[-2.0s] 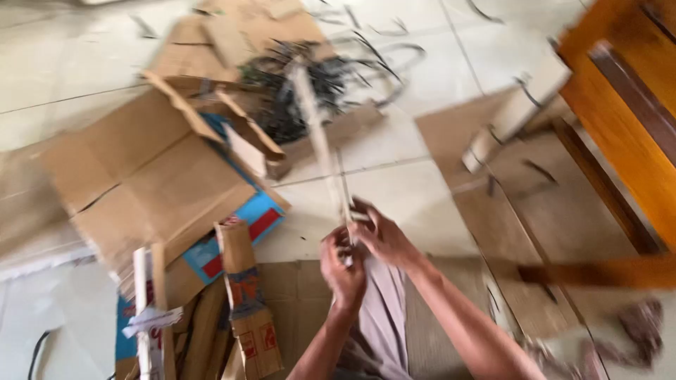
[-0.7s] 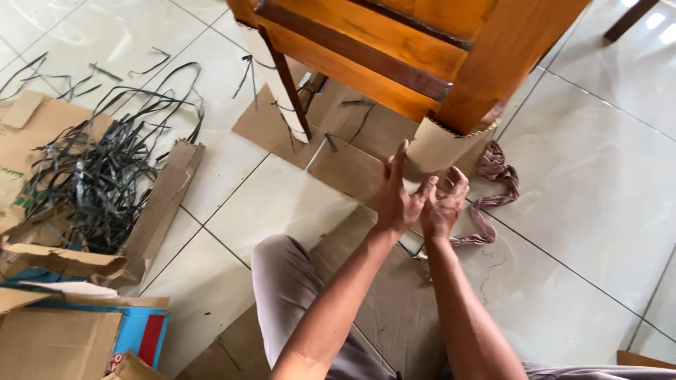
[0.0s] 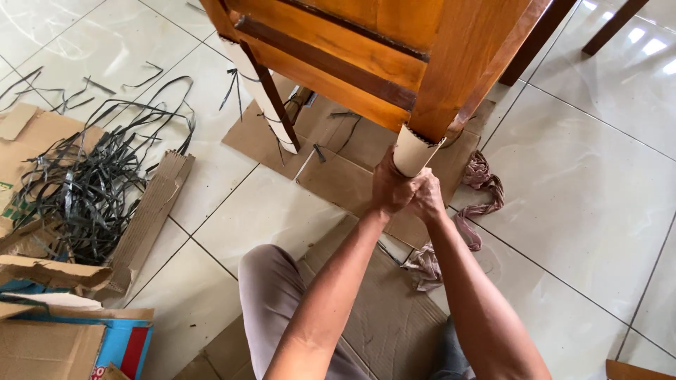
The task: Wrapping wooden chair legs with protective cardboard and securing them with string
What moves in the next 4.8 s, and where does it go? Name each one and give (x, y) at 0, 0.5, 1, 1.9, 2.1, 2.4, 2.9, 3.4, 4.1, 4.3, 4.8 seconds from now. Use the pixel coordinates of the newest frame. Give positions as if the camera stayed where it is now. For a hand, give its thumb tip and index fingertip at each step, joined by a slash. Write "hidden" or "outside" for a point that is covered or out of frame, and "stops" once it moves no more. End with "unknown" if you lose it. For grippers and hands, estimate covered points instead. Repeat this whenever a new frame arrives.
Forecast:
cream cardboard sheet: (413, 156) (376, 163) (332, 174) (330, 180) (328, 179) (332, 176) (328, 179) (330, 183) (332, 184) (331, 184) (325, 190)
left hand: (433, 175)/(412, 146) (403, 181)/(386, 156) (365, 181)/(340, 149) (351, 173)/(326, 156) (348, 172)/(325, 157) (354, 176)/(324, 158) (350, 192)/(307, 169) (338, 214)/(297, 180) (323, 217)/(296, 191) (318, 226)/(291, 203) (282, 252)/(281, 242)
right hand: (406, 180)/(405, 176) (369, 186)/(373, 179) (334, 195)/(334, 184) (327, 198)/(334, 179) (328, 197)/(335, 176) (327, 199)/(337, 176) (329, 209)/(342, 176) (329, 213)/(350, 182) (328, 221)/(356, 193) (329, 225)/(362, 197) (343, 256)/(354, 257)

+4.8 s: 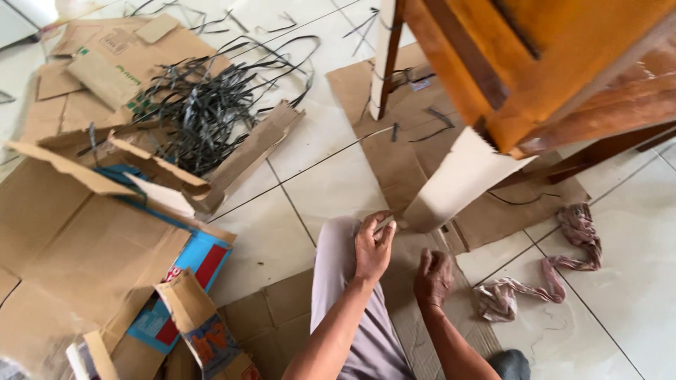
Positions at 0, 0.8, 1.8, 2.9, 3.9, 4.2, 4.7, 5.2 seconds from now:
cream cardboard sheet: (456, 182) (456, 182) (456, 182) (456, 182) (456, 182) (463, 156) (475, 149) (475, 148)
brown corrugated cardboard strip: (251, 154) (251, 154) (301, 191) (308, 186) stops
left hand: (392, 223)/(391, 214) (291, 241)/(294, 239) (258, 201)/(252, 214) (286, 226)/(281, 214) (408, 215)/(405, 197) (479, 170)/(435, 129) (512, 163)/(482, 121) (510, 164)/(493, 143)
right hand: (425, 249)/(432, 255) (288, 231)/(294, 230) (270, 224)/(278, 226) (285, 198)/(286, 204) (449, 208)/(447, 207) (454, 184)/(481, 162) (462, 174)/(482, 156) (471, 193)/(481, 175)

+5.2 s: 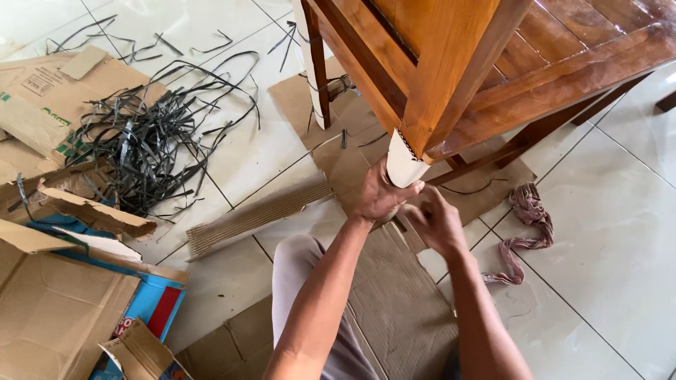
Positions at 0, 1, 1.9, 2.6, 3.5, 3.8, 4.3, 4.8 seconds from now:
left hand: (433, 185)/(416, 164) (418, 185)/(412, 164) (389, 187)/(379, 145) (378, 158)/(387, 141) (403, 184)/(402, 190) (410, 184)/(403, 191) (416, 177)/(406, 188) (415, 181)/(407, 191)
right hand: (409, 211)/(416, 191) (384, 173)/(406, 178) (390, 182)/(398, 160) (395, 183)/(405, 167) (394, 190)/(408, 175) (404, 198)/(415, 179) (428, 200)/(429, 164) (424, 187)/(417, 186)

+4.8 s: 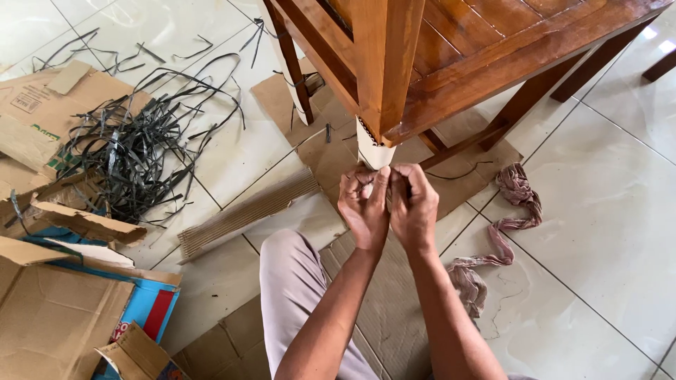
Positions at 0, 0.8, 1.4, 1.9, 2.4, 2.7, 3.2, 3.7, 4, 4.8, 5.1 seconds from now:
left hand: (385, 168)/(379, 179) (389, 174)/(386, 179) (382, 180)/(381, 179) (378, 186)/(377, 184) (375, 190)/(375, 185) (367, 184)/(369, 186) (356, 171)/(365, 175) (366, 170)/(369, 174) (367, 175)/(370, 177) (367, 178)/(371, 177) (374, 191)/(373, 178)
right hand: (395, 174)/(388, 173) (387, 198)/(383, 189) (390, 207)/(387, 199) (377, 176)/(380, 178) (385, 180)/(382, 181) (384, 186)/(377, 178) (382, 180)/(377, 180) (379, 179)/(379, 182) (378, 181)/(384, 181) (377, 188)/(376, 181) (381, 189)/(381, 182)

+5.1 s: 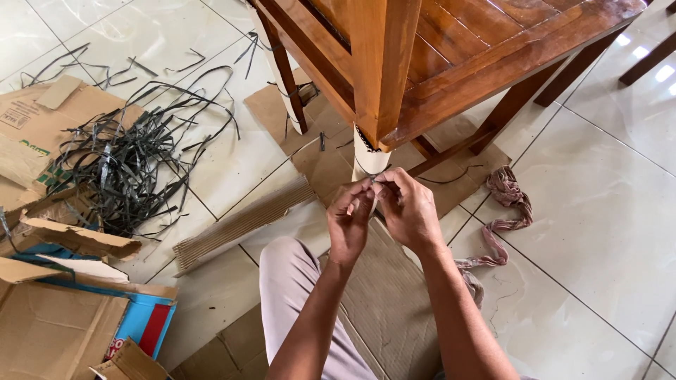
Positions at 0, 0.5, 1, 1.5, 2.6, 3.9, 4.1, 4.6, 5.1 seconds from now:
left hand: (372, 192)/(370, 181) (364, 187)/(370, 190) (352, 169)/(352, 175) (355, 159)/(352, 163) (349, 174)/(353, 182) (365, 177)/(367, 178) (368, 175)/(352, 168) (368, 174)/(353, 171) (368, 176)/(363, 173)
right hand: (379, 191)/(379, 184) (379, 192)/(379, 186) (385, 190)/(379, 184) (385, 197)/(380, 183) (386, 198)/(376, 195) (407, 189)/(405, 170) (380, 191)/(387, 176) (375, 188)/(370, 186) (374, 188)/(367, 194)

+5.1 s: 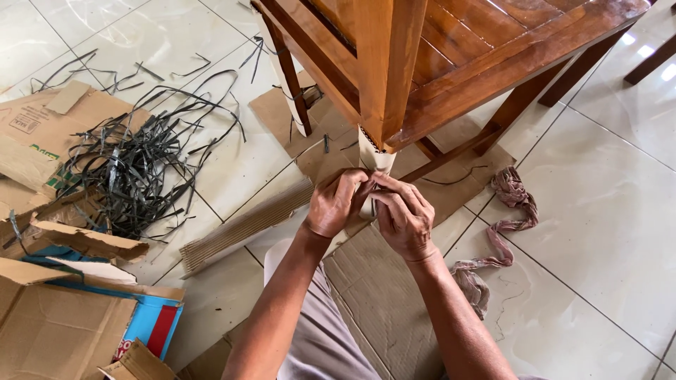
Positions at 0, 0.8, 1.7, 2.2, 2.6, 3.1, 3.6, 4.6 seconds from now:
left hand: (372, 179)/(367, 176) (372, 177)/(367, 179) (368, 178)/(362, 177) (367, 187)/(367, 181) (365, 184)/(368, 181) (360, 176)/(362, 174) (365, 178)/(362, 180) (370, 184)/(351, 170)
right hand: (379, 191)/(371, 196) (384, 176)/(385, 178) (376, 185)/(374, 180) (375, 185)/(373, 182) (374, 187)/(374, 186) (386, 189)/(387, 191) (381, 199)/(381, 192) (382, 207)/(379, 198)

